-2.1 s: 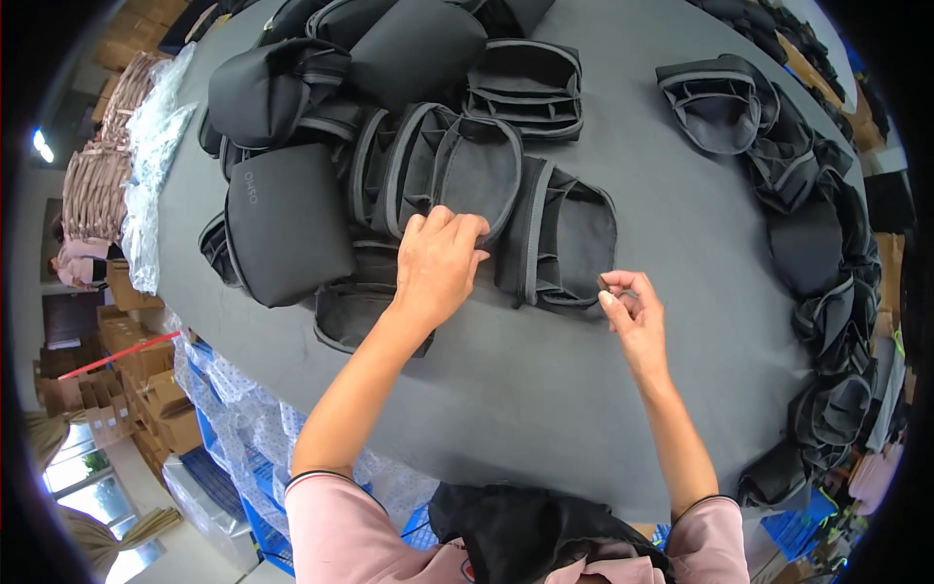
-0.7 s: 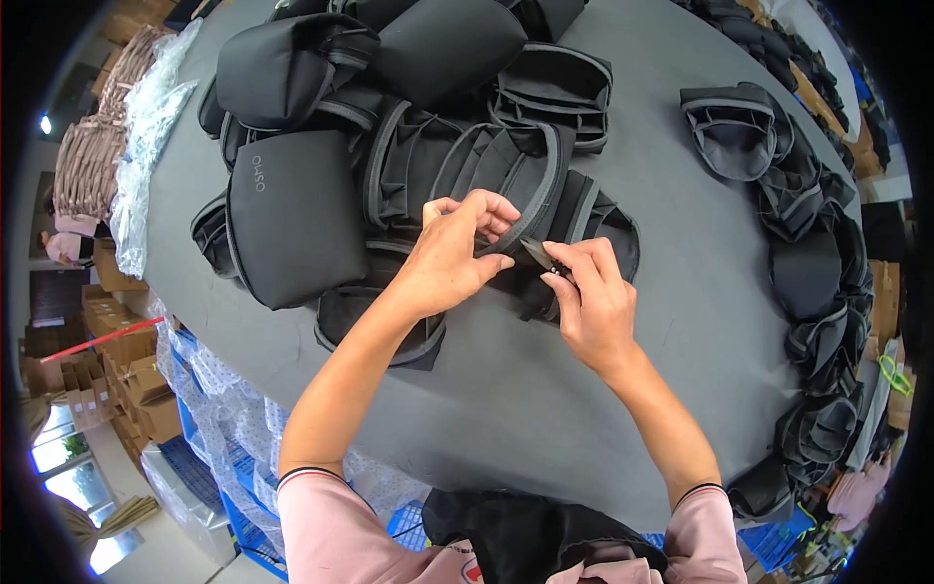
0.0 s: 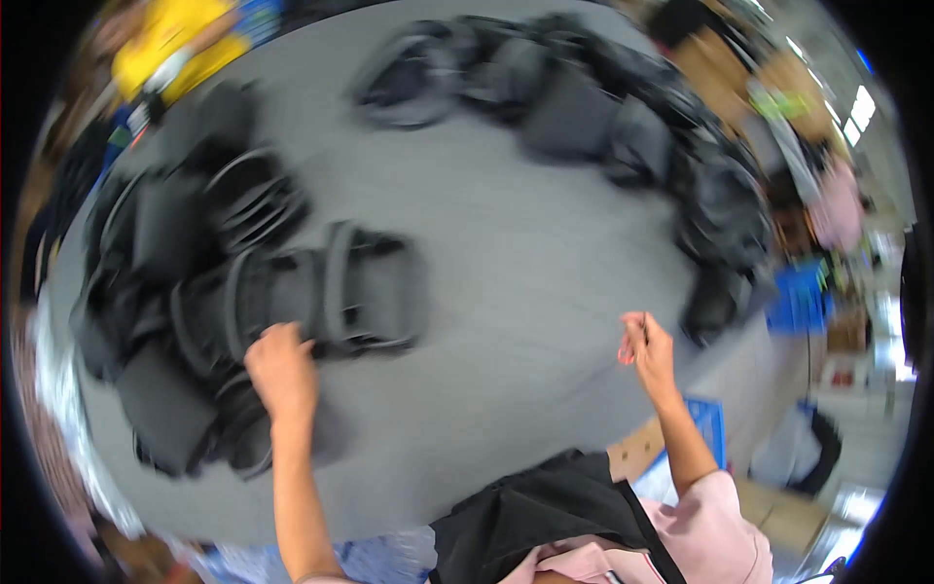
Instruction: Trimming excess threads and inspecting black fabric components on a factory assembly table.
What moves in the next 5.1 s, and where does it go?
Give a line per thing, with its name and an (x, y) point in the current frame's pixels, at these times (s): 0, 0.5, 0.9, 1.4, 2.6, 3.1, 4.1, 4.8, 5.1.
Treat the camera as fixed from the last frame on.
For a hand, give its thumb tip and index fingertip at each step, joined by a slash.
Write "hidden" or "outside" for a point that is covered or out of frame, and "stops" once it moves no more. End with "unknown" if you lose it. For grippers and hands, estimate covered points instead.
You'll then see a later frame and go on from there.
black thread snips: (644, 330) (752, 339) (723, 328) (721, 332) (603, 361) (607, 361) (583, 396) (602, 404) (582, 391)
black zip pouch with dividers: (274, 298) (289, 291) (289, 291) (291, 297) (314, 316) stops
black zip pouch with dividers: (715, 304) (715, 304) (715, 304) (713, 309) (598, 380) (562, 402) (536, 444) (534, 434) (544, 432)
left hand: (308, 346)/(296, 335) (454, 407)/(444, 379) (459, 420)/(445, 399) (268, 259)/(270, 268) (567, 439)/(566, 429) (557, 444)/(548, 426) (562, 424)/(536, 447) (560, 426)/(547, 421) (566, 416)/(552, 413)
right hand: (631, 322)/(625, 322) (742, 329)/(754, 327) (723, 311)/(720, 309) (720, 323)/(719, 317) (602, 365)/(602, 360) (590, 370)/(592, 362) (570, 418)/(567, 415) (583, 416)/(582, 402) (569, 397)/(578, 393)

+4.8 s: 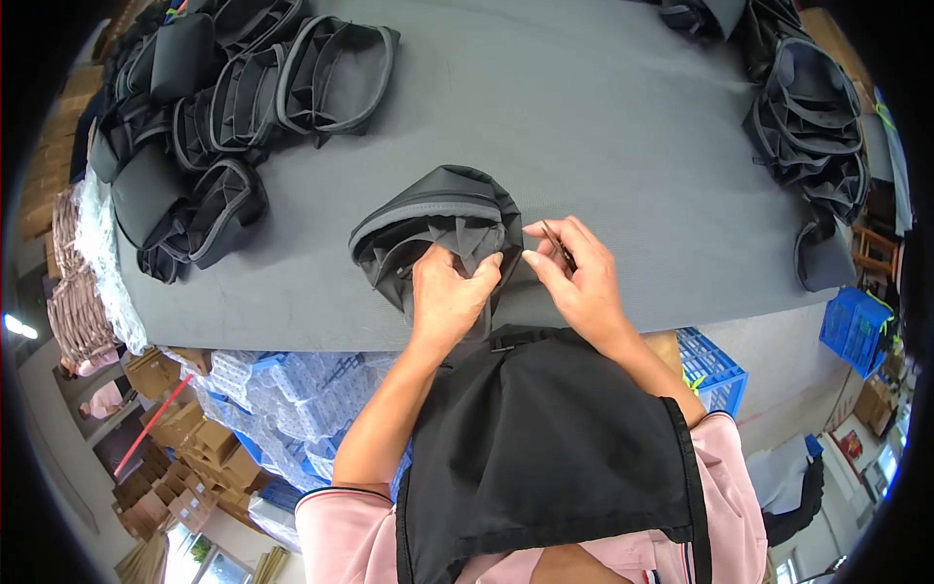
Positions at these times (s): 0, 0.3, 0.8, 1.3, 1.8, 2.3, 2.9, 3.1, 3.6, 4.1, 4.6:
black thread snips: (559, 247) (533, 218) (589, 259) (565, 239) (548, 236) (565, 239) (572, 241) (567, 238) (574, 242) (569, 250) (535, 275)
black zip pouch with dividers: (436, 244) (441, 241) (448, 232) (448, 233) (451, 235) (459, 239) (457, 238) (459, 239) (457, 238) (447, 225) (448, 227)
left hand: (495, 259)/(483, 249) (507, 249)/(494, 241) (506, 231)/(498, 234) (496, 236)/(495, 241) (513, 238)/(504, 244) (528, 247)/(504, 267) (529, 247)/(505, 261) (528, 249)/(504, 263) (525, 248)/(503, 263) (504, 221)/(487, 243) (510, 221)/(494, 238)
right hand: (524, 251)/(532, 234) (512, 219)/(527, 218) (551, 257)/(562, 259) (558, 248)/(561, 220) (563, 249)/(555, 226) (567, 252)/(567, 230) (568, 249)/(572, 229) (564, 247)/(568, 226) (565, 251)/(567, 230) (561, 259)/(562, 239) (542, 283)/(539, 261)

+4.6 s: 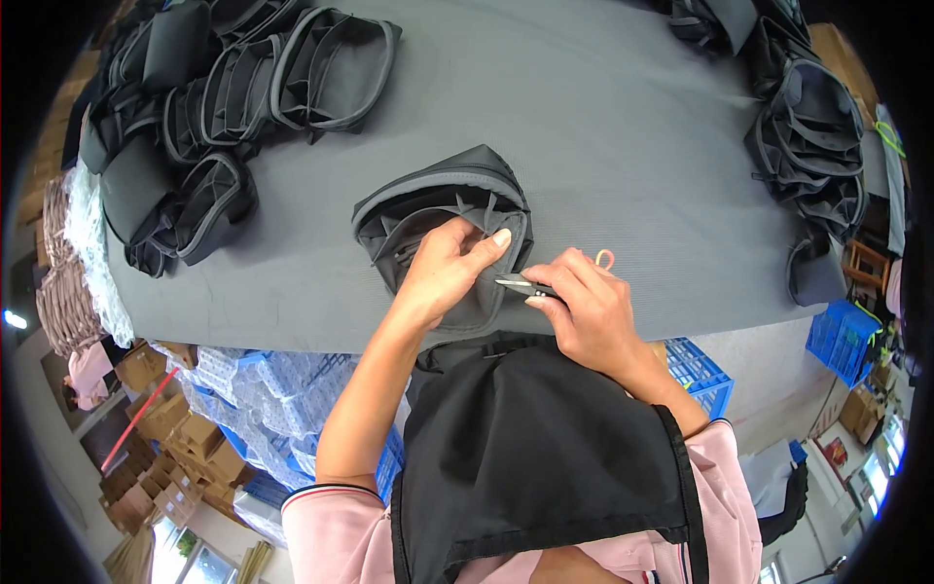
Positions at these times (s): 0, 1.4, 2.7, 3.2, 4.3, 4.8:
black thread snips: (531, 289) (557, 296) (537, 294) (552, 298) (511, 195) (564, 232)
black zip pouch with dividers: (442, 234) (441, 272) (450, 285) (450, 288) (437, 273) (437, 274)
left hand: (507, 232)/(489, 247) (511, 323)/(497, 300) (492, 306)/(491, 306) (491, 307)/(485, 315) (486, 242)/(482, 248) (499, 243)/(477, 250)
right hand: (537, 296)/(536, 275) (546, 302)/(550, 277) (543, 305)/(538, 291) (545, 305)/(542, 285) (493, 216)/(489, 210) (529, 245)/(534, 228)

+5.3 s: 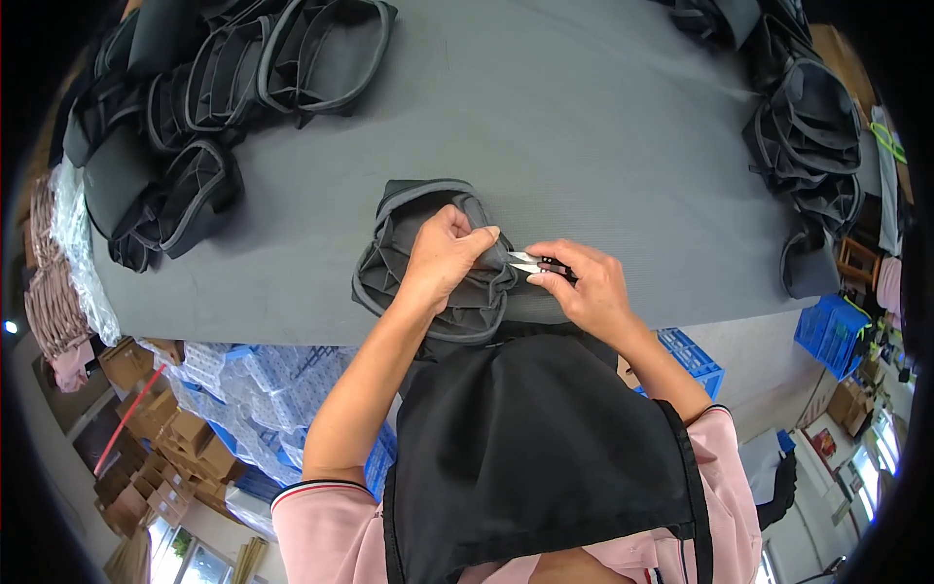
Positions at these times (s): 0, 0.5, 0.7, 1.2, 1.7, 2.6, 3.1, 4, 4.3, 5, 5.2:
black thread snips: (544, 266) (560, 263) (541, 240) (520, 235) (521, 216) (514, 248) (526, 245) (493, 225) (566, 206) (570, 272) (567, 275)
black zip pouch with dividers: (433, 261) (433, 260) (438, 238) (427, 253) (425, 254) (429, 259) (429, 258) (438, 267) (445, 266) (475, 289) (476, 292)
left hand: (496, 226)/(475, 236) (495, 219)/(475, 230) (496, 203)/(476, 216) (471, 248)/(465, 240) (481, 227)/(460, 231) (476, 233)/(464, 234) (477, 233)/(464, 233) (526, 280)/(496, 264) (519, 263)/(503, 236) (528, 282)/(526, 254) (524, 285)/(508, 267)
right hand: (534, 275)/(536, 253) (536, 271)/(541, 249) (510, 251)/(520, 234) (497, 246)/(500, 237) (497, 238)/(496, 232) (529, 261)/(521, 236) (539, 257)/(530, 239) (503, 229)/(502, 210) (546, 215)/(557, 194) (569, 280)/(572, 258) (573, 282)/(575, 259)

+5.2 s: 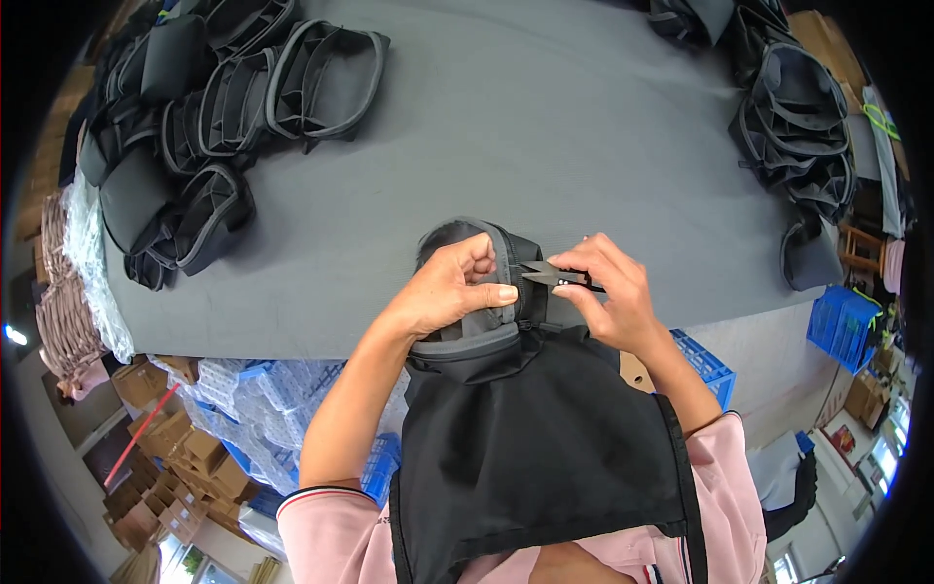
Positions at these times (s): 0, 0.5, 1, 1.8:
black thread snips: (559, 277) (551, 280) (573, 298) (550, 304)
left hand: (519, 289)/(504, 274) (531, 308)/(495, 289) (521, 279)/(512, 267) (515, 267)/(513, 249)
right hand: (565, 285)/(565, 262) (564, 289)/(562, 270) (572, 301)/(575, 279) (554, 313)/(554, 293)

